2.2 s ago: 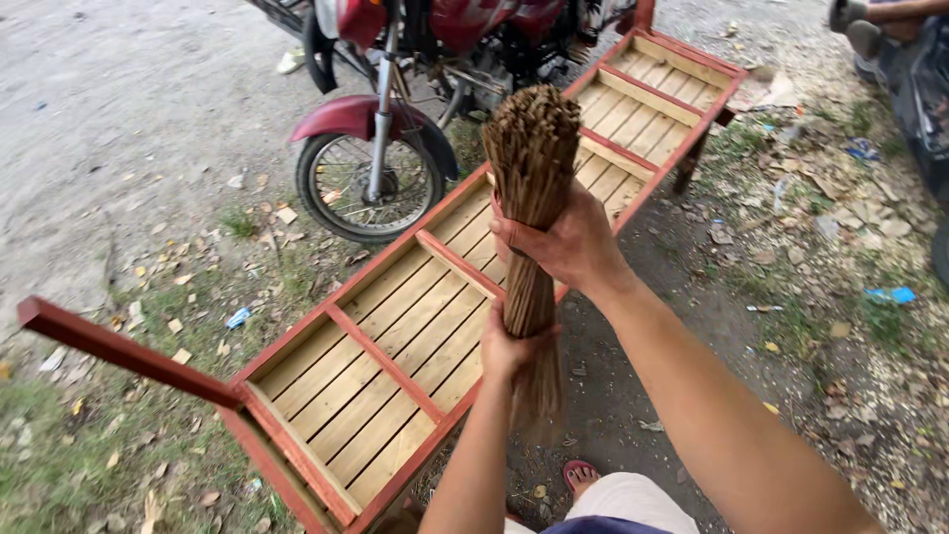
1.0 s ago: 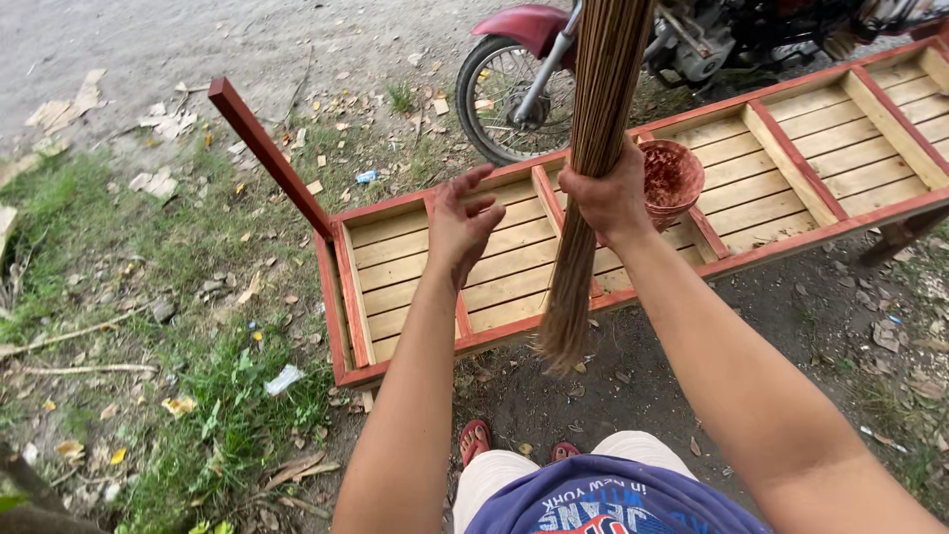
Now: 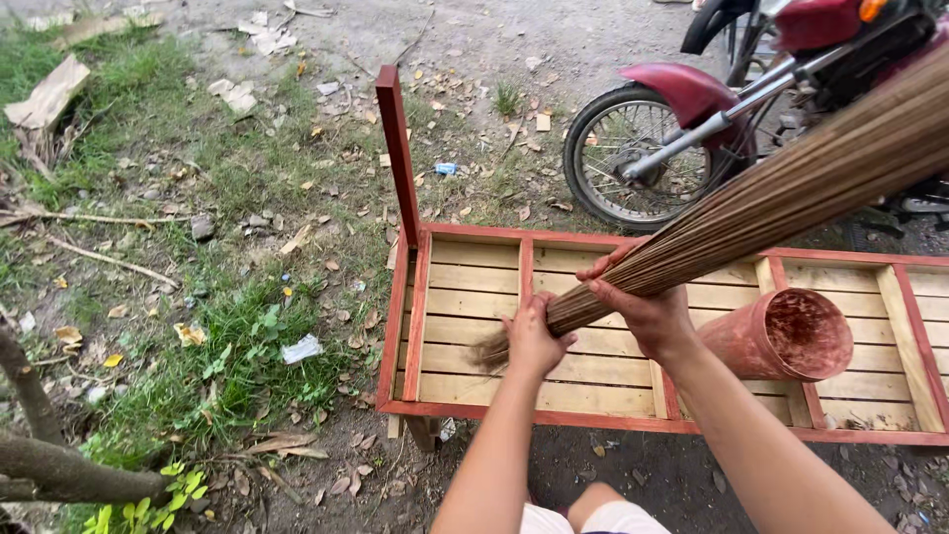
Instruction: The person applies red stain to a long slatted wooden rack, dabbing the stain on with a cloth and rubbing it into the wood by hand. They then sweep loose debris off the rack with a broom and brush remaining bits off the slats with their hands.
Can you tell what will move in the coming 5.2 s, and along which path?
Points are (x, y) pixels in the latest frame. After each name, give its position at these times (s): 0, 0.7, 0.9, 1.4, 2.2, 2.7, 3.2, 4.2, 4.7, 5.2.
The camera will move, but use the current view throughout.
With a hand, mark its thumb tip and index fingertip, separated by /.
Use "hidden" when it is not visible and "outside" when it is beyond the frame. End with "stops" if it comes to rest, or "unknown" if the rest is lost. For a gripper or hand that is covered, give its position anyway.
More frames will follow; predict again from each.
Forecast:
brown stick broom: (734, 223) (663, 145) (637, 154) (563, 144) (491, 162) (438, 197) (453, 190) (515, 176) (432, 173) (483, 94)
left hand: (566, 335)/(550, 297) (450, 319)/(436, 296) (444, 324)/(432, 301) (515, 311)/(472, 291) (488, 335)/(466, 331) (523, 359)/(495, 360) (524, 346)/(498, 343) (477, 346)/(452, 338) (483, 321)/(470, 318) (523, 226)/(498, 216)
right hand: (592, 290)/(613, 257) (544, 227)/(561, 203) (519, 261)/(531, 238) (490, 263)/(496, 235) (475, 300)/(468, 248) (478, 321)/(481, 308) (477, 312)/(480, 299) (470, 305)/(473, 285) (464, 285)/(470, 271) (494, 193)/(502, 186)

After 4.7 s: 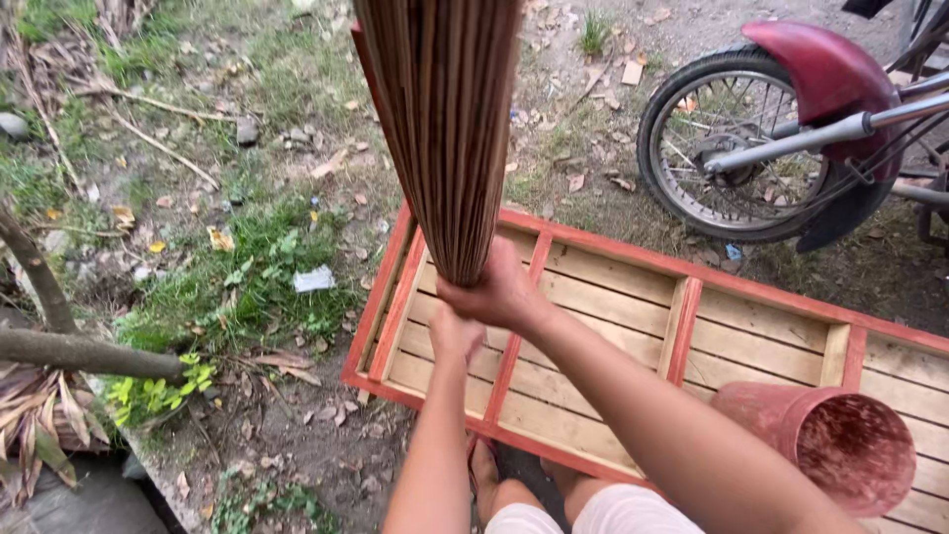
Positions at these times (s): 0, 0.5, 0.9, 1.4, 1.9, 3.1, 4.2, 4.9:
brown stick broom: (449, 133) (525, 44) (769, 139) (625, 416) (558, 452) (540, 453) (595, 433) (586, 453)
left hand: (480, 306)/(470, 298) (547, 214)/(522, 195) (576, 229)/(565, 202) (573, 322)/(573, 300) (522, 348)/(529, 336) (482, 327)/(481, 311) (514, 302)/(519, 284) (544, 362)/(549, 345)
right hand: (443, 282)/(455, 266) (501, 182)/(514, 173) (542, 202)/(563, 185) (546, 362)/(555, 325) (503, 397)/(509, 366) (470, 371)/(476, 339) (517, 351)/(530, 319) (542, 376)/(556, 347)

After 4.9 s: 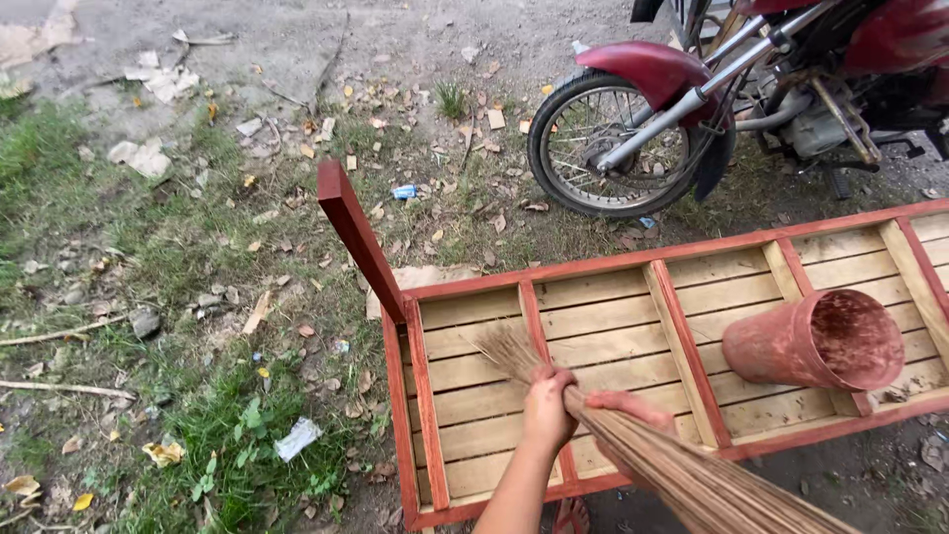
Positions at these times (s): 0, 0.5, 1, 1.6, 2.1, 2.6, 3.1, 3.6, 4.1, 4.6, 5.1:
brown stick broom: (667, 460) (727, 447) (735, 439) (771, 372) (830, 364) (856, 402) (824, 418) (722, 457) (695, 416) (658, 462) (724, 468)
left hand: (579, 398)/(576, 379) (603, 401)/(606, 381) (589, 428)/(591, 411) (603, 417)/(602, 402) (688, 341)/(697, 318) (708, 341)/(717, 325) (705, 366)/(711, 347) (639, 390)/(642, 371) (683, 411)/(686, 373) (591, 407)/(584, 366) (685, 375)/(653, 360)
right hand: (591, 412)/(587, 378) (634, 429)/(627, 397) (623, 444)/(616, 412) (650, 433)/(634, 405) (758, 363)/(748, 345) (773, 385)/(769, 354) (758, 409)/(757, 374) (691, 443)/(680, 406) (658, 329)/(648, 337) (655, 451)/(633, 416) (710, 460)/(691, 414)

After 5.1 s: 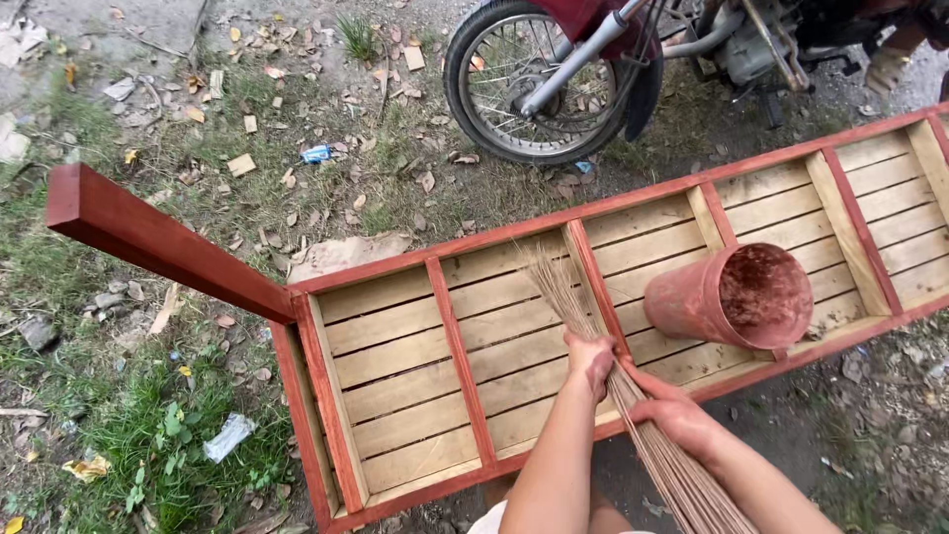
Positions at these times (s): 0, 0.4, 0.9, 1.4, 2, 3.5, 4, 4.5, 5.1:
brown stick broom: (645, 423) (581, 422) (574, 416) (602, 412) (621, 413) (567, 441) (566, 444) (573, 432) (562, 399)
left hand: (609, 335)/(580, 321) (553, 338)/(523, 328) (559, 337)/(531, 330) (548, 320)/(525, 314) (506, 330)/(494, 322) (464, 339)/(457, 334) (451, 345)/(450, 341) (455, 351)/(451, 347) (471, 363)/(465, 359)
right hand: (631, 418)/(617, 371) (571, 416)/(562, 371) (559, 422)/(557, 362) (598, 426)/(591, 366) (589, 393)/(581, 341) (537, 411)/(510, 359) (537, 425)/(504, 372) (548, 413)/(519, 364) (531, 369)/(499, 331)

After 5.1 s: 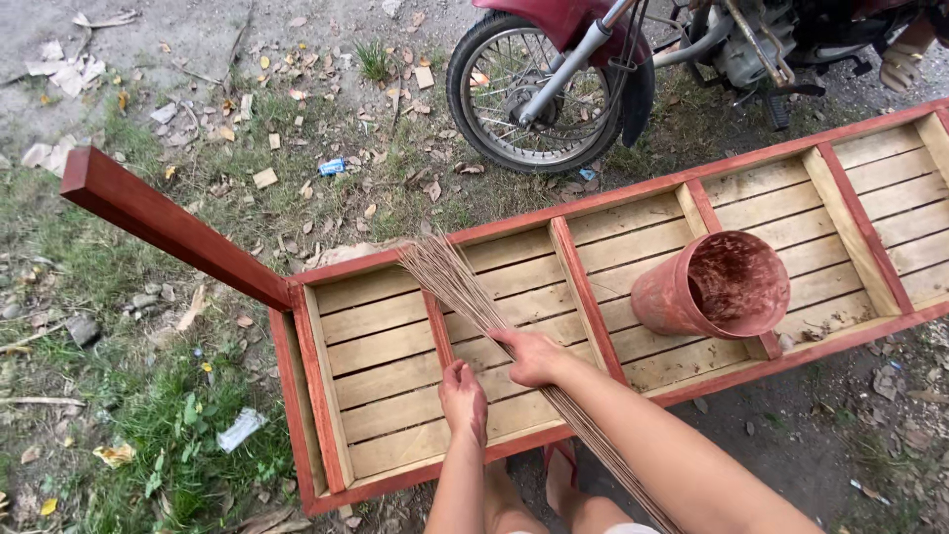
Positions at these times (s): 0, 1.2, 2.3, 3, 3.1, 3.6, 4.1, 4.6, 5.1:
brown stick broom: (552, 398) (606, 398) (680, 474) outside outside outside outside (626, 531) (629, 518)
left hand: (463, 361)/(459, 358) (455, 364)/(454, 361) (495, 379)/(490, 375) (463, 409)/(462, 402) (464, 412)/(463, 404) (485, 412)/(481, 405) (533, 388)/(546, 383) (546, 397)/(533, 374) (553, 392)/(513, 352)
right hand: (520, 367)/(491, 329) (564, 368)/(535, 323) (639, 459)/(617, 397) (620, 488)/(596, 425) (623, 472)/(602, 409) (602, 472)/(593, 398) (572, 507)/(564, 416) (584, 484)/(570, 392) (577, 475)/(569, 392)

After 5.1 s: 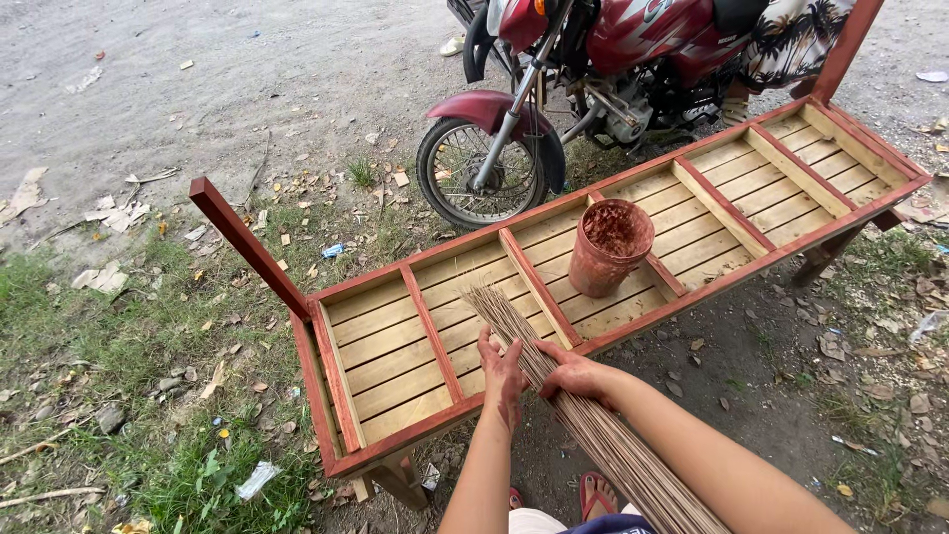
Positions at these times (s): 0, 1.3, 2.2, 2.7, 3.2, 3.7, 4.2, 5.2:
brown stick broom: (596, 427) (566, 467) (571, 466) (598, 462) (679, 457) (714, 364) (701, 344) (675, 328)
left hand: (517, 339)/(485, 325) (517, 367)/(537, 385) (520, 378)/(544, 399) (539, 390)/(539, 377) (518, 383)/(520, 368) (540, 369)/(526, 348) (555, 342)/(541, 320) (533, 385)/(484, 360)
right hand: (545, 395)/(532, 343) (538, 454)/(526, 389) (537, 455)/(532, 400) (562, 433)/(547, 373) (562, 430)/(518, 380) (587, 443)/(574, 413) (570, 333)/(573, 319) (575, 323)/(561, 310)

